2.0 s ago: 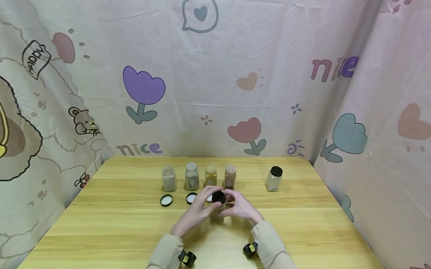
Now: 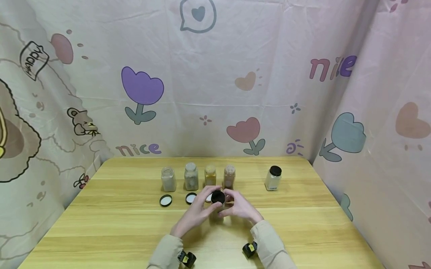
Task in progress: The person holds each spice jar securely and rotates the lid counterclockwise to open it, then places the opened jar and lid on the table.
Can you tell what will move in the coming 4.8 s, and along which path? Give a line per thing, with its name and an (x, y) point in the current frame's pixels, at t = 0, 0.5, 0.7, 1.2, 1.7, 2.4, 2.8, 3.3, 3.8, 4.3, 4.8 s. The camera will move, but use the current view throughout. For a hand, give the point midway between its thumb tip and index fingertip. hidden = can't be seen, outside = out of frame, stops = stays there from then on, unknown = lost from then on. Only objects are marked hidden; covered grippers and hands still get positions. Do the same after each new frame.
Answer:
glass jar of beige spice: (217, 211) (217, 211) (218, 210) (227, 208) (240, 204) (250, 193) (250, 185) (249, 180) stops
black jar lid: (218, 197) (218, 197) (217, 197) (209, 191) (213, 196) (221, 208) (227, 207) (234, 202) (242, 199) stops
left hand: (217, 197) (218, 198) (218, 197) (209, 187) (216, 197) (222, 212) (228, 207) (233, 201) (240, 198) (244, 196) (240, 193)
right hand: (213, 210) (213, 209) (213, 210) (222, 212) (235, 208) (247, 193) (247, 185) (247, 179) (251, 178) (264, 180) (278, 174)

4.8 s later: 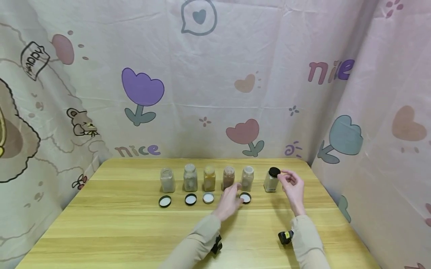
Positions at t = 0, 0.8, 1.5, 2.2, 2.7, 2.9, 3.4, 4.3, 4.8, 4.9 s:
labeled glass jar of white spice: (271, 182) (270, 183) (271, 183) (268, 196) (254, 207) (244, 209) (224, 211) (212, 213) stops
black jar lid: (274, 172) (274, 172) (275, 173) (272, 186) (257, 196) (247, 198) (225, 200) (212, 200) stops
left hand: (239, 194) (210, 196) (210, 197) (209, 197) (209, 198) (209, 198) (209, 195) (213, 199) stops
right hand: (277, 175) (270, 176) (269, 179) (267, 194) (251, 204) (242, 206) (220, 208) (207, 208) stops

